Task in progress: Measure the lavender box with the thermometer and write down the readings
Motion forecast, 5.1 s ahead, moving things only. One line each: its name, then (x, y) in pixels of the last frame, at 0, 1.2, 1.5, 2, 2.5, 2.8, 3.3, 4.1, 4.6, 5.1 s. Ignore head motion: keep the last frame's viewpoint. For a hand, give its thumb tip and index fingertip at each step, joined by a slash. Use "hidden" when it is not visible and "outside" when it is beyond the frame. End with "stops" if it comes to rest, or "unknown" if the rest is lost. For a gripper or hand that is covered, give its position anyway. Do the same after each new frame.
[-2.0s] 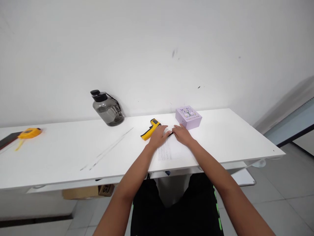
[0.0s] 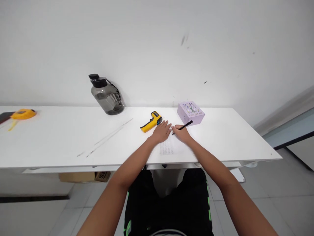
lavender box: (191, 113) (191, 113) (191, 113) (191, 113) (191, 113) (191, 113) (191, 113) (190, 113) (189, 106) (177, 108)
yellow infrared thermometer: (153, 121) (153, 121) (153, 121) (153, 121) (153, 121) (153, 121) (153, 121) (154, 120) (157, 118) (160, 120)
black pen: (184, 127) (180, 128) (182, 128) (186, 129) (187, 130) (187, 129) (174, 133) stops
left hand: (171, 130)/(171, 124) (172, 130)/(171, 124) (172, 130)/(172, 124) (171, 130)/(171, 124) (171, 130)/(171, 124) (170, 130)/(171, 124) (165, 124)/(166, 124) (156, 123)/(150, 120) (164, 121)/(162, 118) (165, 121)/(167, 122)
right hand: (172, 127)/(175, 133) (173, 128)/(177, 133) (173, 128)/(177, 134) (173, 127)/(178, 133) (173, 128)/(179, 132) (173, 128)/(178, 133) (177, 126)/(172, 122) (187, 117)/(200, 112) (197, 113)/(188, 111) (185, 116)/(179, 114)

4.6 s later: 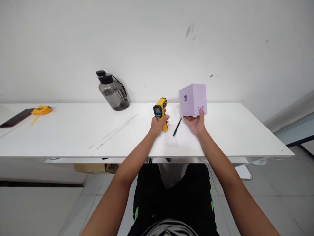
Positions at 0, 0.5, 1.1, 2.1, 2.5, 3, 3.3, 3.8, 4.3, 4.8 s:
lavender box: (193, 100) (181, 102) (180, 104) (180, 105) (180, 105) (180, 104) (180, 105) (180, 105) (183, 104) (200, 98)
left hand: (168, 114)/(165, 112) (168, 115)/(171, 116) (168, 115)/(171, 117) (169, 116)/(170, 118) (169, 116)/(170, 119) (169, 117)/(171, 119) (170, 117)/(170, 119) (170, 118)/(171, 118) (170, 116)/(169, 116) (169, 116)/(167, 116)
right hand: (201, 106)/(192, 105) (188, 110)/(183, 108) (187, 110)/(182, 110) (187, 110)/(182, 111) (187, 110)/(181, 111) (187, 109)/(180, 110) (187, 109)/(180, 110) (187, 109)/(180, 110) (191, 108)/(186, 108) (205, 106)/(201, 105)

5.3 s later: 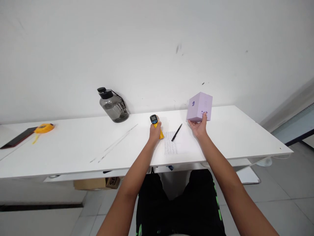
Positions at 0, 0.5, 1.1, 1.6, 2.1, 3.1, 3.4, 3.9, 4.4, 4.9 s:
lavender box: (200, 107) (193, 109) (192, 113) stops
black pen: (177, 132) (177, 132) (177, 132) (173, 136) (175, 124) (185, 131) stops
right hand: (206, 112)/(199, 113) (191, 116)/(206, 112) (187, 122)/(200, 112) (177, 132)/(173, 129) (177, 127)/(175, 125) (175, 126)/(175, 130) (174, 128)/(176, 135) stops

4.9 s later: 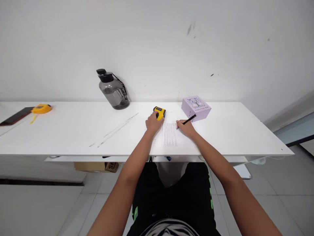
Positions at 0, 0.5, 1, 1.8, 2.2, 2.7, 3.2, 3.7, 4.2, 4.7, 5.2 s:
lavender box: (196, 108) (196, 108) (196, 108) (196, 108) (196, 108) (195, 106) (200, 98) (196, 101) (196, 101) (191, 101) (186, 104)
yellow infrared thermometer: (159, 114) (159, 114) (159, 114) (159, 114) (159, 114) (159, 113) (159, 112) (158, 113) (150, 107) (159, 109) (162, 112)
black pen: (187, 121) (187, 121) (187, 121) (187, 125) (175, 127) stops
left hand: (163, 118)/(158, 113) (163, 118)/(158, 113) (163, 118)/(158, 113) (162, 117)/(158, 113) (158, 114)/(151, 107) (163, 118)/(155, 112) (163, 119)/(155, 114) (162, 118)/(154, 113) (154, 111)/(153, 110) (159, 111)/(163, 109) (163, 114)/(165, 110)
right hand: (177, 121)/(178, 128) (177, 121)/(179, 128) (178, 120)/(179, 128) (178, 119)/(177, 121) (180, 117)/(177, 114) (189, 114)/(207, 107) (203, 105)/(206, 106) (206, 107)/(195, 109) (205, 108)/(195, 110) (198, 107)/(191, 107) (193, 110)/(190, 108)

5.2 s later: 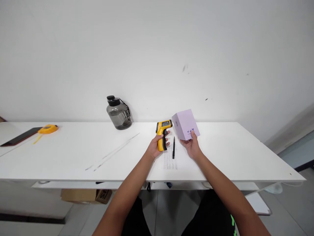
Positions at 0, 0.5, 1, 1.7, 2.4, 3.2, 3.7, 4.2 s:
right hand: (192, 130)/(189, 129) (194, 129)/(190, 128) (185, 132)/(184, 131) stops

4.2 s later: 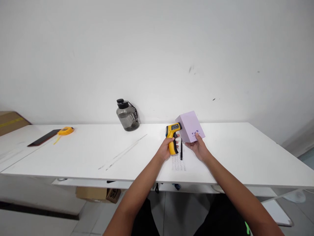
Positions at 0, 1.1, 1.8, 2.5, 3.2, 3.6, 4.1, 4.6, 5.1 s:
lavender box: (190, 127) (190, 127) (190, 127) (190, 127) (188, 128) (190, 127) (196, 127) (202, 130) (203, 130)
yellow infrared thermometer: (173, 136) (172, 136) (172, 136) (172, 136) (170, 137) (170, 137) (171, 135) (167, 135) (166, 137)
left hand: (175, 138)/(176, 134) (175, 134)/(175, 134) (174, 134)/(175, 134) (175, 134)/(176, 134) (176, 137)/(173, 139) (176, 137)/(173, 139) (170, 141)/(168, 137) (169, 139)/(163, 137) (167, 140)/(161, 137)
right hand: (195, 132)/(192, 130) (195, 132)/(192, 131) (196, 132)/(191, 131) (195, 132)/(191, 131) (194, 134)/(192, 131) (194, 134)/(193, 131) (196, 134)/(207, 126) (198, 134)/(211, 128) (194, 138)/(191, 130)

